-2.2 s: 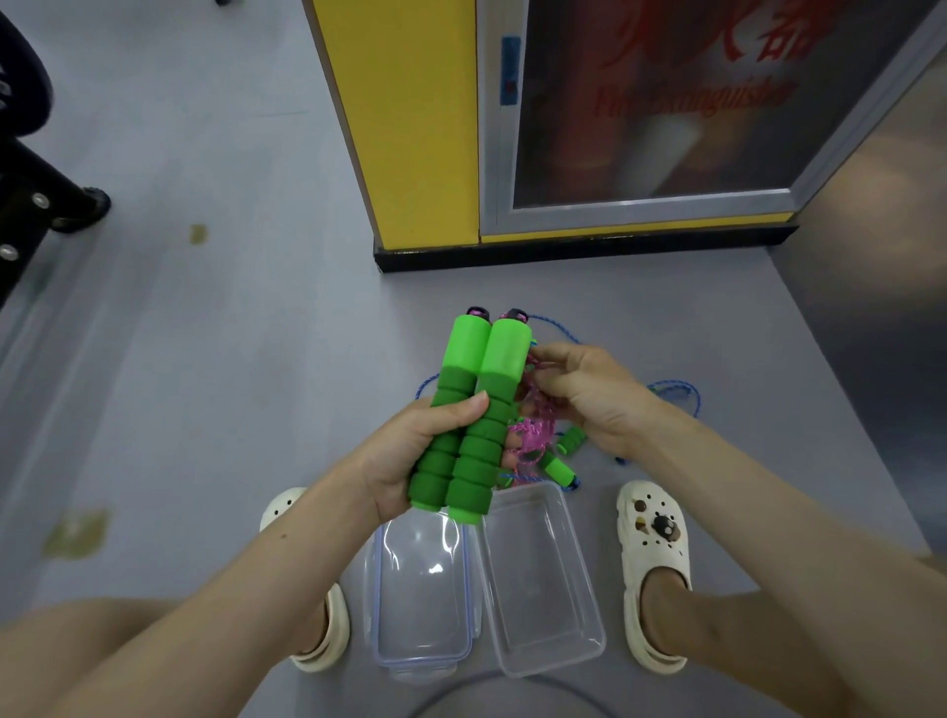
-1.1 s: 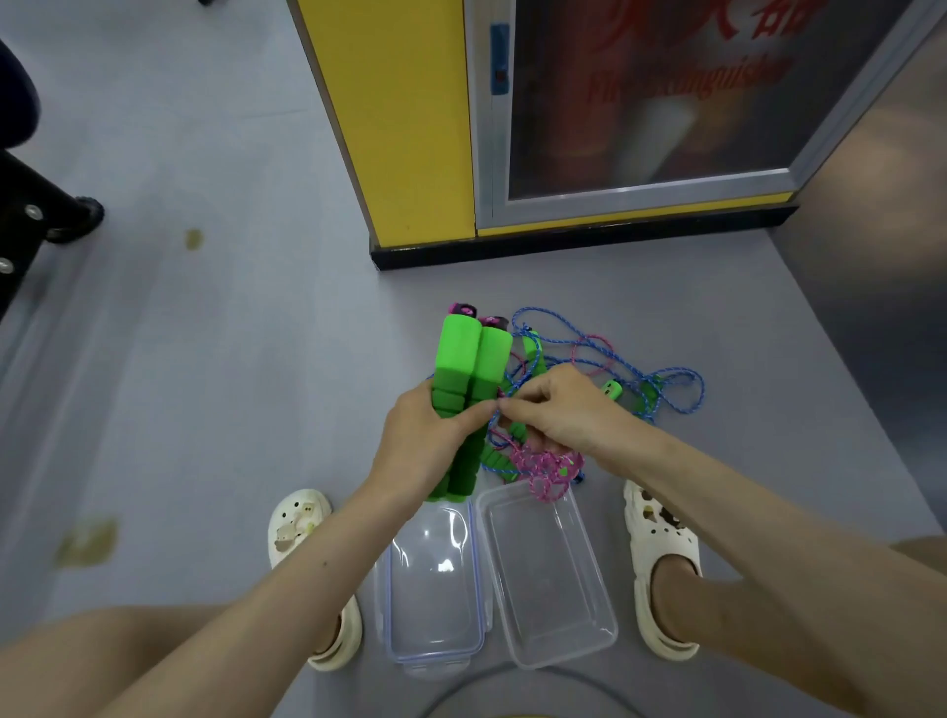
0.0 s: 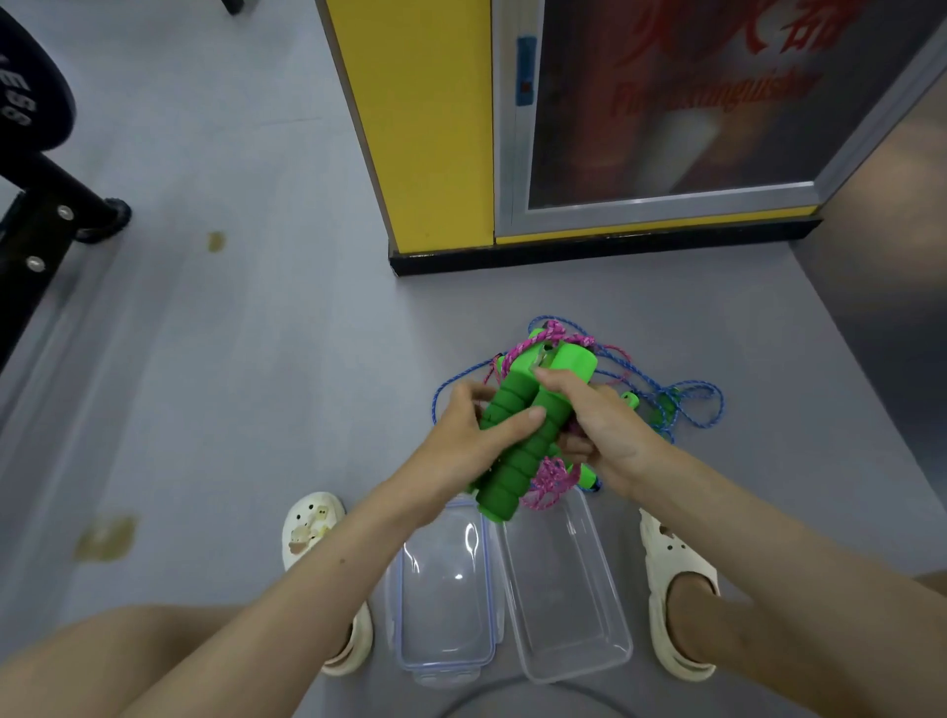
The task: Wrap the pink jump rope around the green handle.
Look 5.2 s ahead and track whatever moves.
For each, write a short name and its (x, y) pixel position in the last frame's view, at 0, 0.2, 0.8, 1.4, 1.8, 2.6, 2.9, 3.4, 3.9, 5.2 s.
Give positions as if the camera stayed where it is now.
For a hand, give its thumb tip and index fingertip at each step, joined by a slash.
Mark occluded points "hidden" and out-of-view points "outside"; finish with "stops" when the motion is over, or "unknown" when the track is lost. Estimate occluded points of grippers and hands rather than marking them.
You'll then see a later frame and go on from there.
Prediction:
pink jump rope with green handles: (530, 415) (526, 417) (529, 412) (496, 396) (486, 394) (527, 391) (523, 393) (501, 392) (476, 357) (502, 375)
left hand: (548, 408)/(513, 391) (550, 435)/(551, 436) (555, 444)/(559, 432) (512, 433)/(513, 416) (503, 430)/(494, 417) (497, 427)/(490, 367) (526, 400)/(516, 389) (515, 430)/(508, 412) (478, 398)/(456, 392) (453, 430)/(457, 394)
right hand: (533, 375)/(536, 407) (527, 368)/(542, 405) (542, 345)/(520, 380) (535, 400)/(530, 404) (527, 419)/(532, 438) (528, 354)/(544, 411) (544, 348)/(554, 394) (532, 362)/(534, 413) (537, 441)/(520, 435) (525, 415)/(511, 429)

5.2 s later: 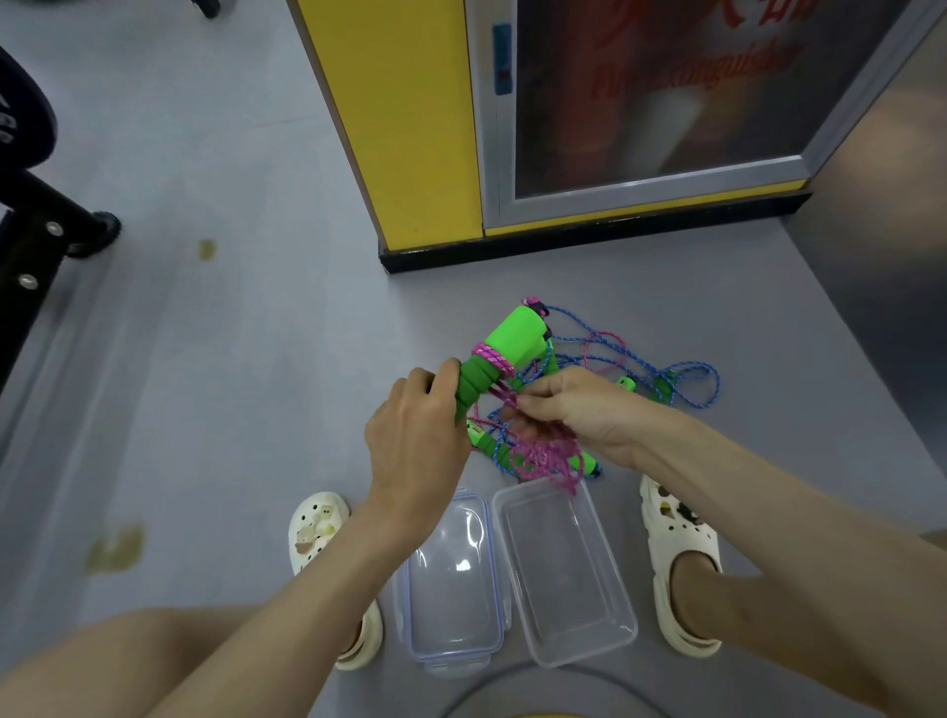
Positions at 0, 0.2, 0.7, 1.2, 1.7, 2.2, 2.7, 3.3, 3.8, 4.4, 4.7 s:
pink jump rope with green handles: (491, 366) (495, 365) (510, 385) (481, 391) (455, 374) (408, 376) (356, 376) (321, 378) (298, 382) (446, 396) (491, 392)
left hand: (446, 422)/(448, 386) (426, 418)/(447, 365) (499, 372)/(473, 346) (509, 430)/(492, 389) (482, 402)/(453, 368) (442, 391)/(419, 370) (391, 389)/(367, 372) (362, 389)/(333, 373) (338, 391)/(304, 379) (477, 421)/(463, 392) (519, 425)/(507, 388)
right hand: (516, 404)/(502, 419) (495, 383)/(496, 409) (513, 362)/(531, 396) (498, 381)/(512, 425) (510, 417)/(514, 432) (541, 460)/(552, 475) (554, 450)/(551, 459) (558, 411)/(554, 436) (592, 380)/(595, 405) (570, 398)/(553, 386) (527, 399)/(517, 416)

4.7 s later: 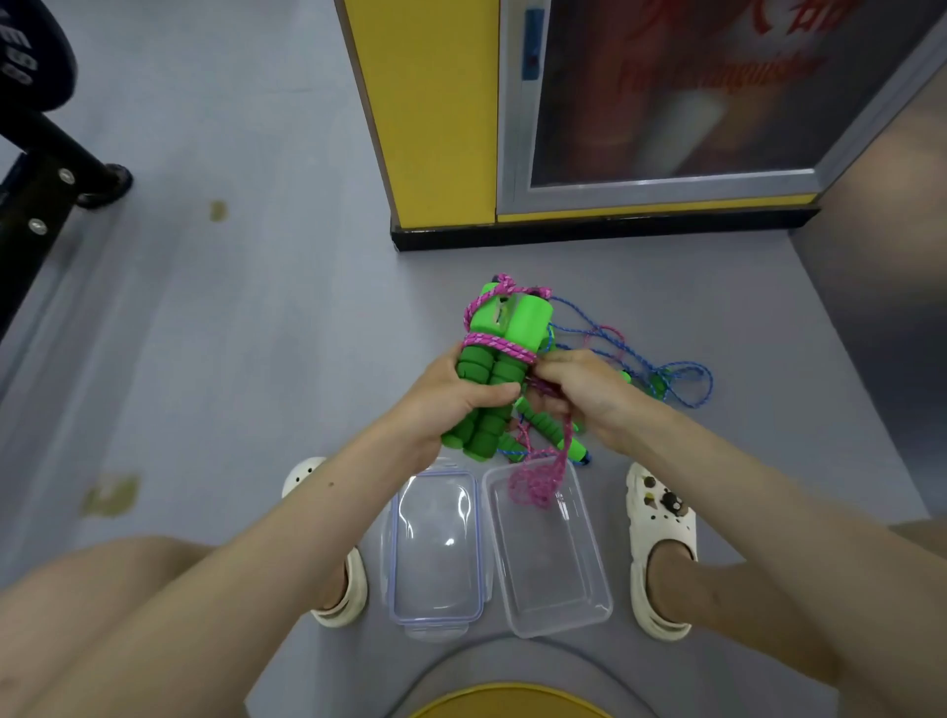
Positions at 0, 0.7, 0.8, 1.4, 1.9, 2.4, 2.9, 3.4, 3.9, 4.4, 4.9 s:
pink jump rope with green handles: (496, 363) (490, 351) (493, 351) (517, 342) (504, 345) (463, 330) (476, 335) (490, 325) (493, 332) (506, 329) (527, 325)
left hand: (520, 396)/(511, 361) (485, 381)/(460, 349) (477, 379)/(459, 349) (506, 387)/(481, 295) (512, 359)/(502, 342) (486, 359)/(470, 331) (495, 371)/(479, 336) (493, 368)/(469, 299) (490, 374)/(469, 311) (467, 372)/(464, 299) (494, 401)/(498, 314)
right hand: (529, 374)/(519, 388) (501, 396)/(504, 414) (502, 393)/(506, 415) (520, 393)/(507, 398) (517, 332)/(491, 360) (509, 370)/(512, 364) (516, 354)/(514, 368) (515, 369)/(509, 383) (510, 375)/(523, 403) (500, 369)/(500, 404) (498, 326)/(526, 370)

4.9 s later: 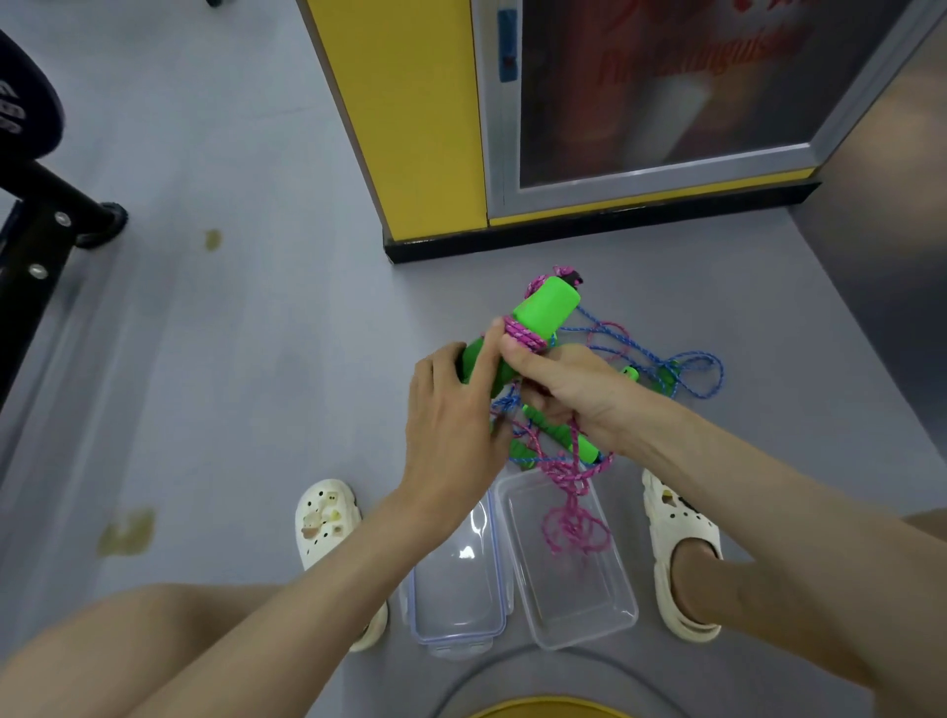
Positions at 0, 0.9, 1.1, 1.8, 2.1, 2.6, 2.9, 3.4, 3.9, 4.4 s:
pink jump rope with green handles: (522, 336) (506, 390) (478, 375) (389, 352) (346, 370) (299, 405) (262, 423) (266, 421) (369, 386) (503, 379)
left hand: (496, 415)/(492, 326) (520, 375)/(532, 387) (489, 359)/(497, 367) (400, 336)/(404, 344) (358, 353)/(358, 359) (314, 401)/(294, 409) (280, 433)/(244, 440) (277, 439)/(243, 438) (383, 409)/(347, 406) (525, 367)/(517, 364)
right hand: (493, 340)/(525, 383) (499, 388)/(524, 412) (504, 369)/(509, 388) (598, 435)/(591, 436) (632, 459)/(635, 460) (665, 486)/(655, 480) (667, 469)/(686, 469) (726, 400)/(752, 419) (709, 387)/(688, 359) (538, 409)/(515, 396)

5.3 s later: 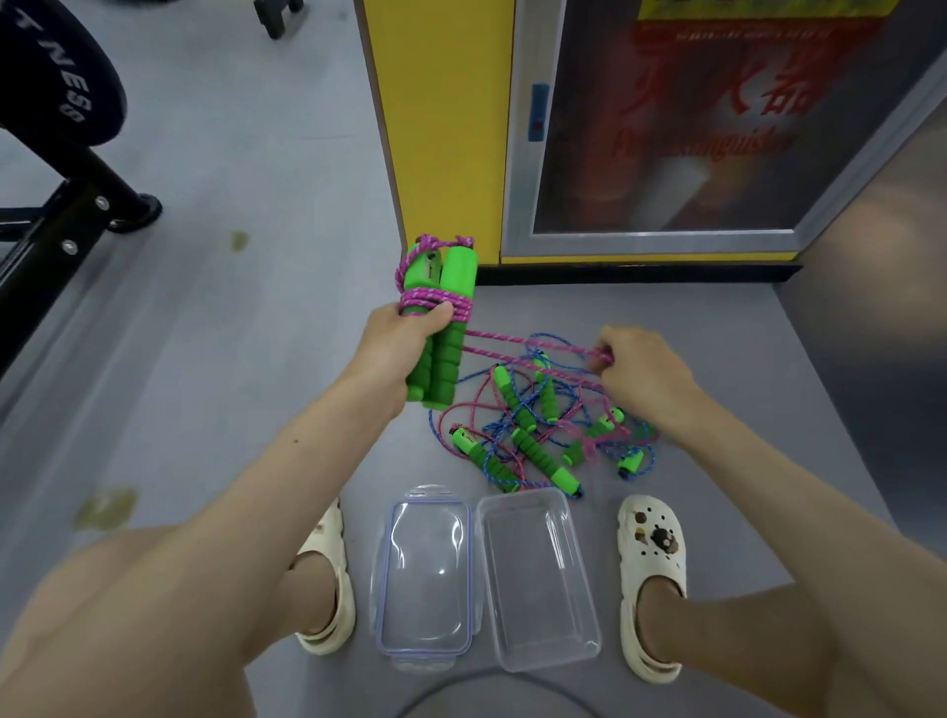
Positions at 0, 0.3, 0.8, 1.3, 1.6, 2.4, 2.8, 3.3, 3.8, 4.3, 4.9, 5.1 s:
pink jump rope with green handles: (436, 318) (498, 350) (524, 363) (550, 360) (541, 364) (529, 364) (529, 364) (547, 375) (554, 371) (551, 386) (537, 378) (524, 365)
left hand: (456, 304)/(450, 310) (515, 341)/(517, 345) (539, 346)/(540, 346) (530, 348)/(520, 349) (514, 335)/(501, 348) (493, 345)/(498, 351) (551, 384)/(522, 346) (558, 409)/(539, 359) (555, 407)/(547, 355) (563, 426)/(550, 379) (556, 421)/(554, 388) (553, 403)/(553, 381)
right hand: (612, 367)/(592, 368) (512, 368)/(502, 350) (532, 337)/(507, 349) (557, 330)/(539, 344) (542, 338)/(524, 351) (532, 340)/(513, 345) (540, 341)/(515, 346) (560, 311)/(532, 337) (566, 304)/(539, 326) (547, 324)/(537, 344) (557, 310)/(515, 341) (582, 323)/(500, 382)

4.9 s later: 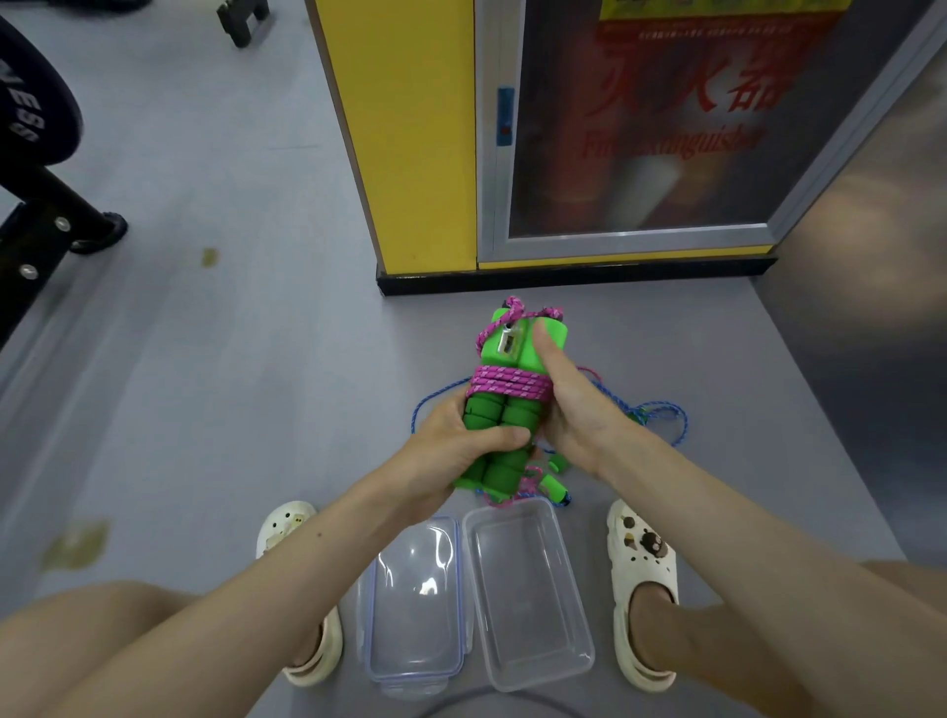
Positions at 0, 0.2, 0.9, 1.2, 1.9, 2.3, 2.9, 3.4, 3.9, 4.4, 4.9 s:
pink jump rope with green handles: (509, 395) (495, 382) (503, 390) (505, 389) (478, 381) (479, 378) (497, 362) (508, 368) (506, 375) (497, 383) (478, 380)
left hand: (530, 440)/(528, 404) (524, 423)/(526, 397) (520, 430)/(514, 389) (522, 431)/(499, 382) (495, 419)/(469, 366) (479, 410)/(459, 360) (510, 415)/(492, 333) (518, 426)/(490, 337) (526, 425)/(465, 344) (513, 406)/(520, 405) (484, 411)/(492, 393)
right hand: (526, 324)/(487, 357) (553, 336)/(473, 399) (520, 410)/(511, 412) (529, 408)/(520, 406) (512, 396)/(512, 420) (488, 418)/(493, 438) (499, 377)/(499, 416) (487, 375)/(509, 428) (503, 368)/(537, 427) (504, 356)/(485, 398) (509, 418)/(501, 425)

